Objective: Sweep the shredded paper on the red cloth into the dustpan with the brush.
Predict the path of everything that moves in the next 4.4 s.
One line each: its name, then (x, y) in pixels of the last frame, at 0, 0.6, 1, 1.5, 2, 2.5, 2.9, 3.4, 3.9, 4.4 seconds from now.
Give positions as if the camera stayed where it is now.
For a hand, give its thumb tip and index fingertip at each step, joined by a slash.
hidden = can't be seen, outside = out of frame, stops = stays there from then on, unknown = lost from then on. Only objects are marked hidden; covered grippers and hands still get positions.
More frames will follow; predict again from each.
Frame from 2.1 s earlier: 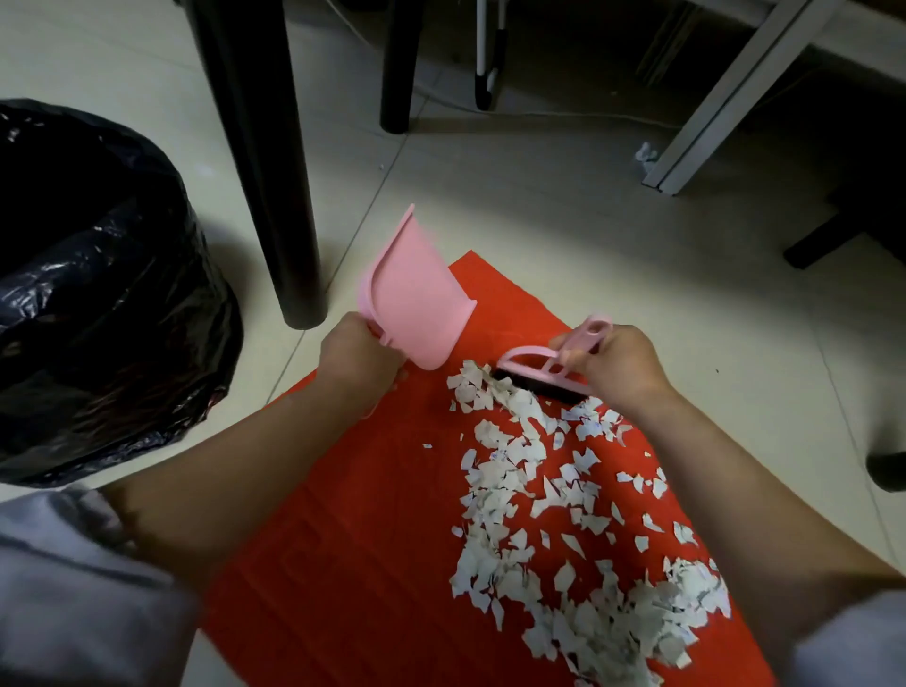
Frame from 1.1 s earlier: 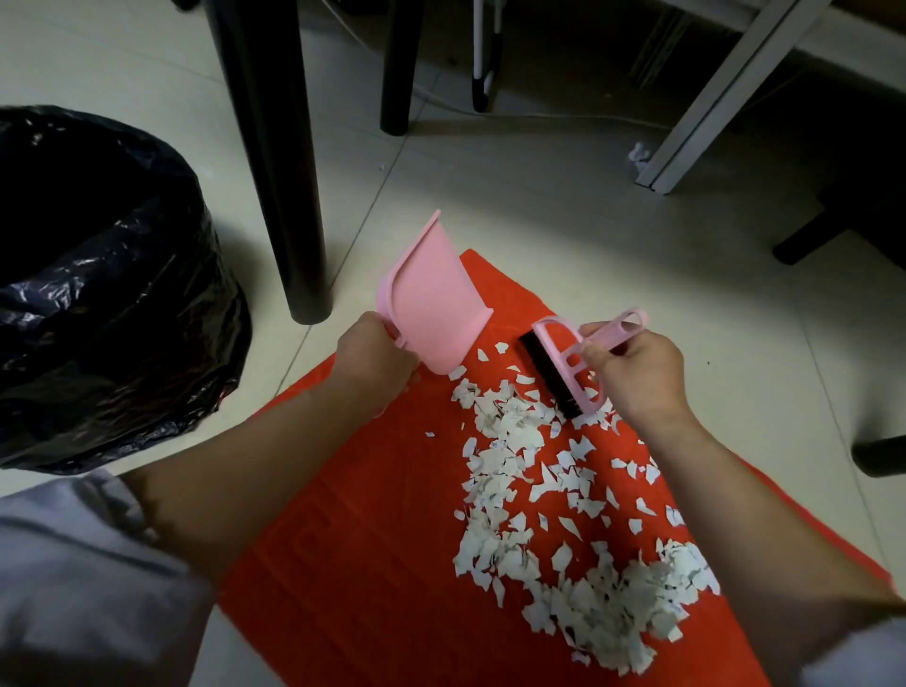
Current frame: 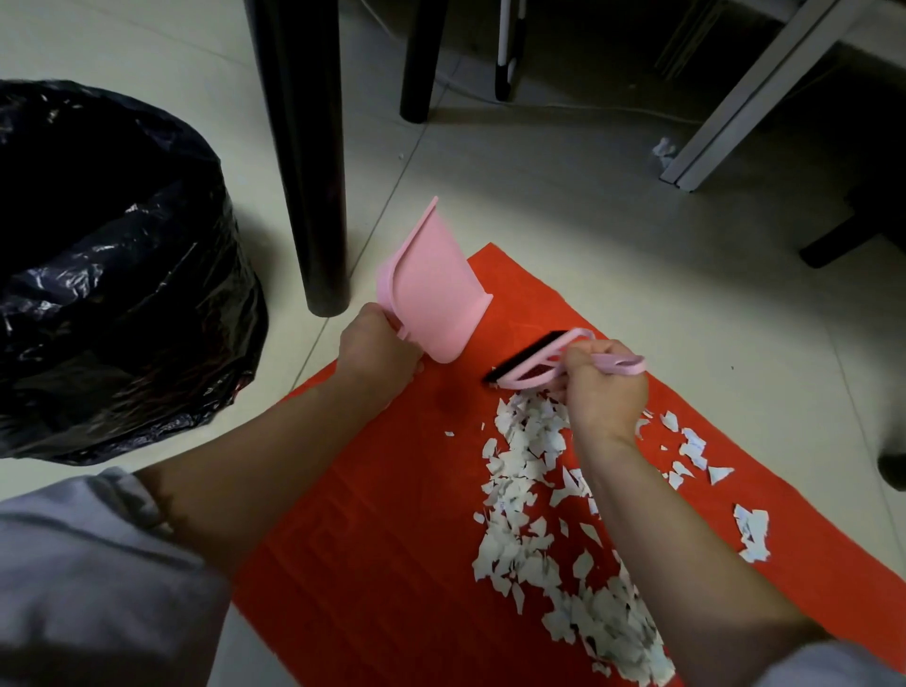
pink dustpan: (432, 288) (443, 289) (444, 292) (448, 301) (443, 320) (426, 355) (454, 363) (441, 344) (451, 352) (458, 359)
pink hand brush with black bristles: (548, 361) (538, 382) (547, 416) (518, 439) (512, 442) (542, 426) (548, 423) (543, 460) (536, 484) (529, 521)
pile of shredded white paper: (559, 524) (566, 542) (573, 548) (567, 551) (562, 556) (571, 557) (576, 562) (573, 558) (582, 561) (593, 600)
left hand: (412, 345)/(399, 322) (421, 346)/(410, 323) (420, 350)/(410, 325) (419, 361)/(411, 337) (410, 376)/(402, 353) (379, 392)/(381, 386) (404, 401)/(403, 393) (386, 385)/(390, 371) (401, 398)/(402, 382) (413, 405)/(412, 389)
right hand: (577, 352)/(569, 357) (565, 374)/(560, 376) (573, 401)/(562, 405) (543, 429)/(535, 429) (540, 429)/(533, 428) (568, 420)/(559, 419) (574, 415)/(568, 413) (568, 440)/(559, 448) (563, 471)/(555, 472) (552, 498)/(539, 504)

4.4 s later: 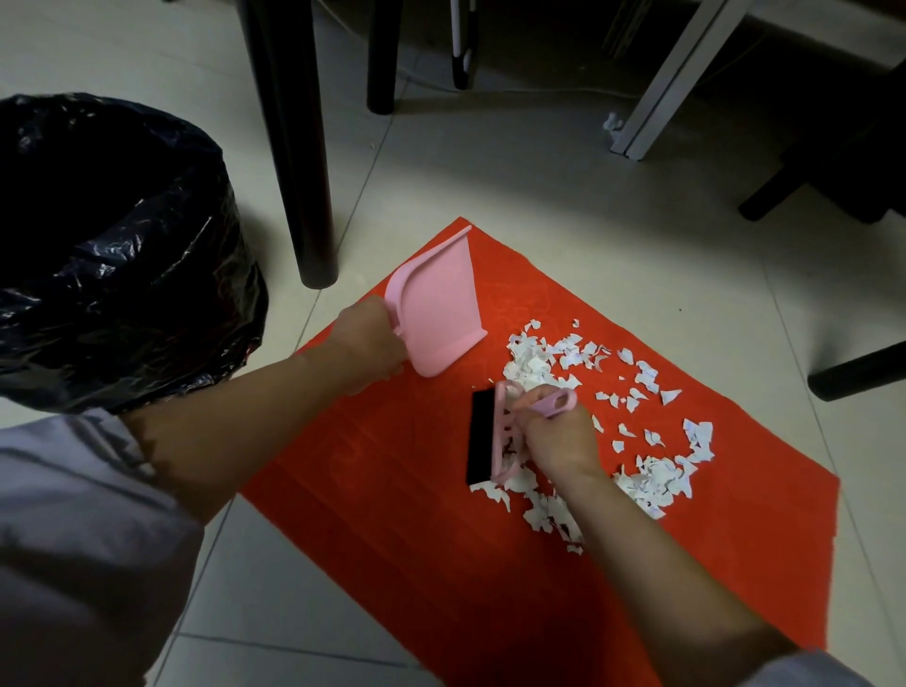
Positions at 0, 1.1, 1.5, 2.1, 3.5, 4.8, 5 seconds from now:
pink dustpan: (435, 303) (423, 307) (429, 310) (431, 311) (451, 323) (493, 308) (490, 299)
pink hand brush with black bristles: (504, 429) (533, 401) (522, 410) (544, 417) (489, 488) (567, 473) (530, 465)
pile of shredded white paper: (559, 482) (572, 470) (571, 471) (581, 475) (601, 451) (607, 433) (614, 432)
left hand: (401, 344)/(399, 331) (394, 358)/(386, 339) (400, 358)/(394, 344) (404, 356)/(396, 344) (422, 364)/(414, 347) (463, 349)/(451, 333) (458, 342)/(448, 324)
right hand: (522, 410)/(511, 414) (547, 373)/(540, 386) (543, 391)/(539, 394) (561, 394)/(553, 401) (508, 475)/(493, 481) (589, 470)/(572, 458) (556, 458)/(534, 452)

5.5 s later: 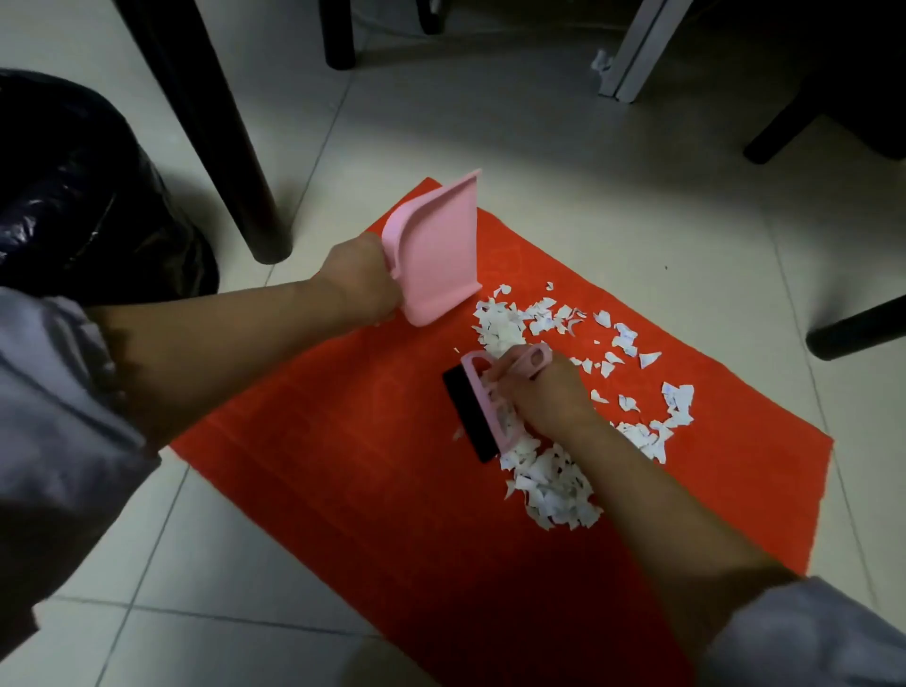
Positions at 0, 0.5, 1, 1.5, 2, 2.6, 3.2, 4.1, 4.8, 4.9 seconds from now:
pink dustpan: (432, 252) (427, 256) (424, 261) (407, 273) (406, 280) (430, 293) (421, 307) (476, 265) (434, 281) (429, 282)
pink hand brush with black bristles: (484, 399) (510, 336) (533, 266) (537, 295) (517, 260) (534, 272) (535, 286) (586, 259) (560, 290) (559, 275)
pile of shredded white paper: (555, 442) (557, 432) (569, 418) (572, 418) (561, 424) (566, 421) (567, 419) (572, 421) stops
left hand: (389, 298)/(384, 278) (390, 296)/(377, 277) (409, 308)/(388, 294) (402, 321)/(377, 310) (404, 329)/(376, 315) (425, 344)/(404, 330) (417, 362)/(402, 346) (447, 303)/(437, 284) (423, 337)/(403, 313) (418, 340)/(399, 317)
right hand: (505, 378)/(490, 385) (525, 311)/(514, 314) (544, 255)/(533, 247) (545, 290)/(533, 285) (525, 245)/(512, 242) (541, 267)/(530, 264) (543, 274)/(530, 276) (600, 247)/(588, 237) (565, 273)/(553, 273) (566, 259)/(553, 257)

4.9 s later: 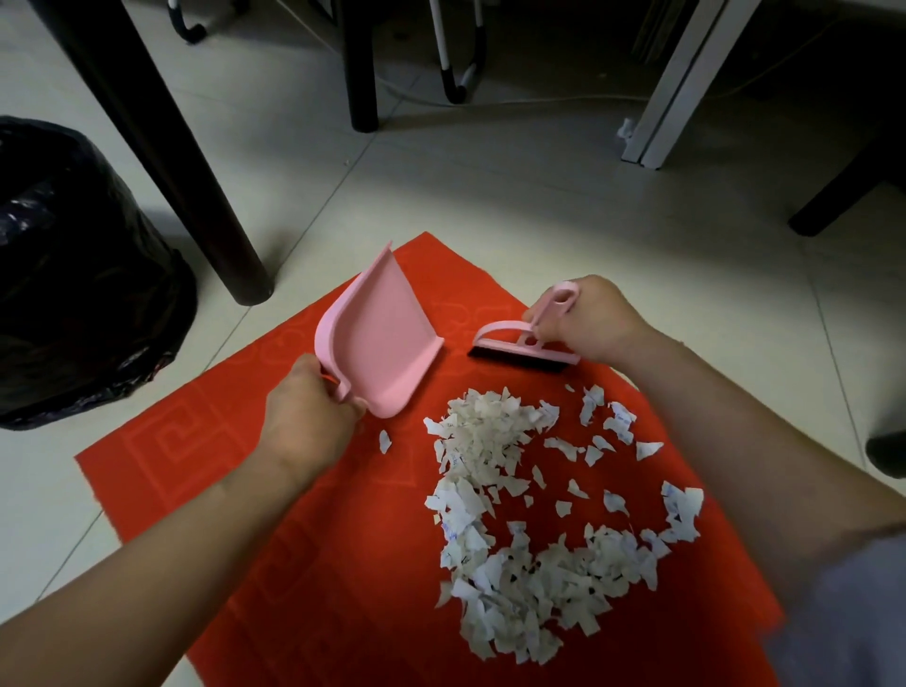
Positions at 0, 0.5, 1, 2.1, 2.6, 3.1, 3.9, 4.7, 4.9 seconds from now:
pink dustpan: (377, 337) (345, 354) (352, 343) (344, 356) (313, 367) (291, 366) (341, 365) (370, 358) (383, 359)
pink hand brush with black bristles: (528, 341) (520, 347) (534, 372) (512, 368) (463, 378) (412, 434) (500, 432) (482, 412) (511, 413)
pile of shredded white paper: (532, 520) (528, 525) (526, 522) (527, 521) (516, 541) (516, 547) (520, 553) (517, 551) (522, 544)
left hand: (355, 400)/(340, 372) (329, 426)/(314, 400) (337, 411)/(325, 389) (330, 426)/(315, 400) (301, 438)/(285, 419) (280, 442)/(266, 420) (328, 438)/(315, 415) (356, 431)/(345, 405) (367, 431)/(356, 407)
right hand: (537, 323)/(522, 320) (533, 336)/(517, 328) (548, 354)/(533, 344) (520, 361)/(506, 359) (484, 360)/(470, 339) (429, 432)/(422, 414) (499, 406)/(515, 408) (484, 395)/(502, 402) (524, 396)/(528, 399)

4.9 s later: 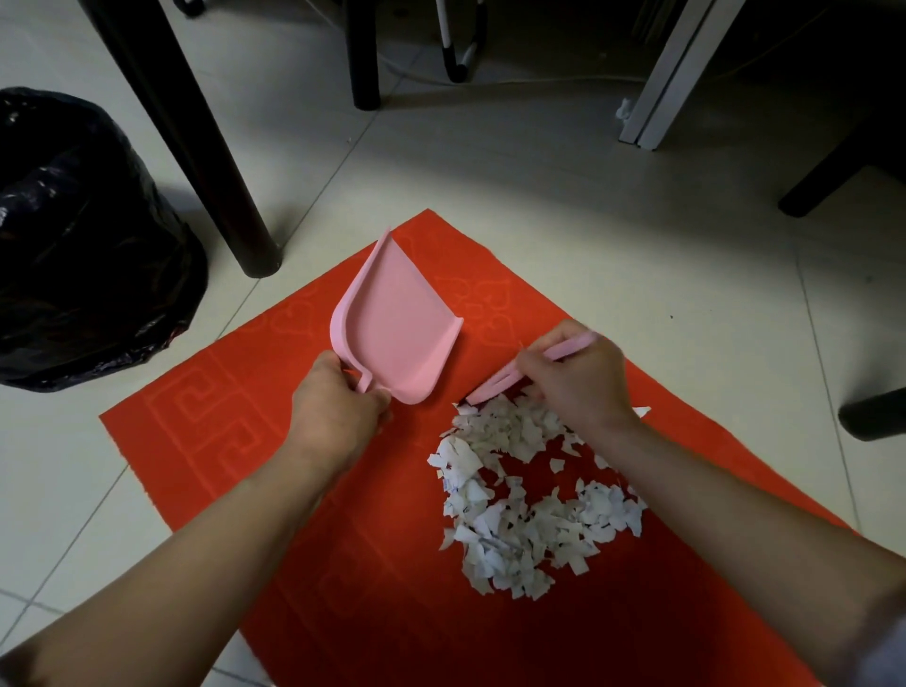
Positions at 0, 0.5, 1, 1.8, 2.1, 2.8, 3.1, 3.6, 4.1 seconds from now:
pink dustpan: (394, 323) (444, 316) (452, 320) (442, 321) (453, 317) (456, 326) (466, 334) (496, 351) (503, 361)
pink hand brush with black bristles: (512, 374) (633, 345) (613, 360) (602, 359) (578, 338) (608, 384) (664, 378) (691, 423) (721, 431)
pile of shredded white paper: (521, 490) (536, 482) (533, 485) (537, 486) (537, 486) (534, 487) (533, 491) (541, 496) (539, 500)
left hand: (380, 389)/(368, 367) (426, 385)/(416, 361) (432, 388)/(422, 365) (425, 389)/(414, 362) (432, 388)/(422, 361) (435, 400)/(426, 372) (447, 405)/(435, 378) (468, 427)/(462, 395) (476, 435)/(469, 403)
right hand: (525, 358)/(528, 361) (661, 333)/(650, 324) (624, 351)/(613, 347) (615, 339)/(599, 339) (591, 327)/(582, 323) (619, 384)/(607, 379) (687, 368)/(673, 361) (717, 412)/(698, 409) (754, 414)/(732, 409)

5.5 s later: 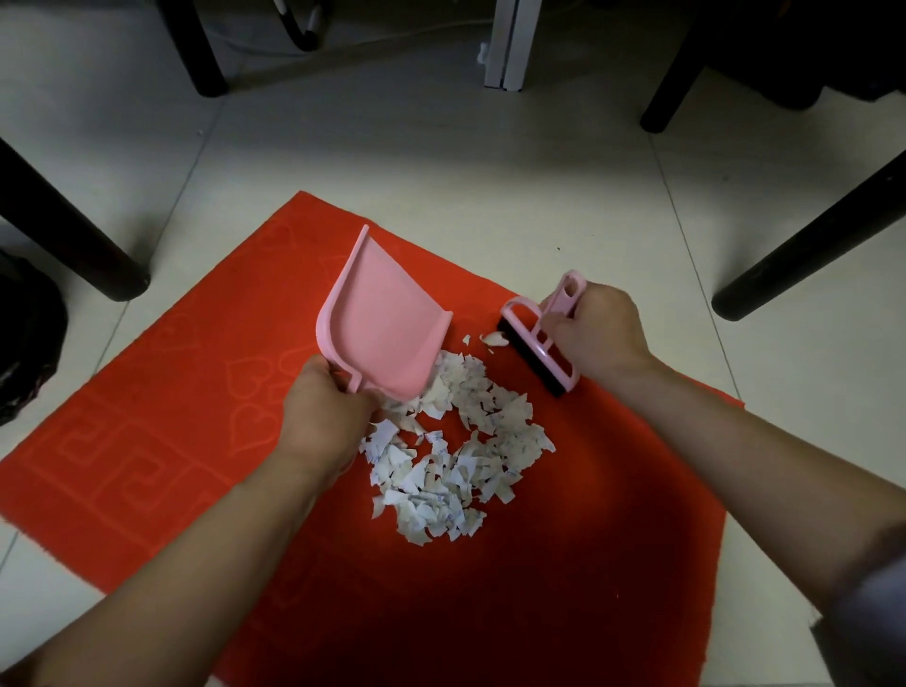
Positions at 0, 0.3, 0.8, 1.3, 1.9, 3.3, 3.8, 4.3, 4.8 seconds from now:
pink dustpan: (381, 319) (363, 310) (332, 315) (309, 328) (317, 321) (292, 326) (295, 326) (344, 333) (420, 318)
pink hand brush with black bristles: (542, 337) (495, 347) (467, 332) (479, 285) (477, 282) (437, 353) (455, 345) (493, 321) (524, 331)
pile of shredded white paper: (453, 448) (449, 443) (444, 443) (444, 447) (440, 442) (441, 448) (438, 445) stops
left hand: (370, 397)/(358, 369) (353, 392)/(342, 362) (327, 393)/(313, 368) (303, 404)/(290, 379) (313, 397)/(301, 375) (289, 402)/(275, 378) (288, 404)/(276, 380) (313, 384)/(298, 365) (369, 346)/(367, 322)
right hand: (556, 306)/(551, 310) (499, 333)/(495, 334) (472, 323)/(472, 327) (491, 251)/(481, 259) (485, 255)/(475, 256) (441, 349)/(431, 341) (462, 338)/(451, 335) (514, 311)/(498, 306) (543, 324)/(532, 316)

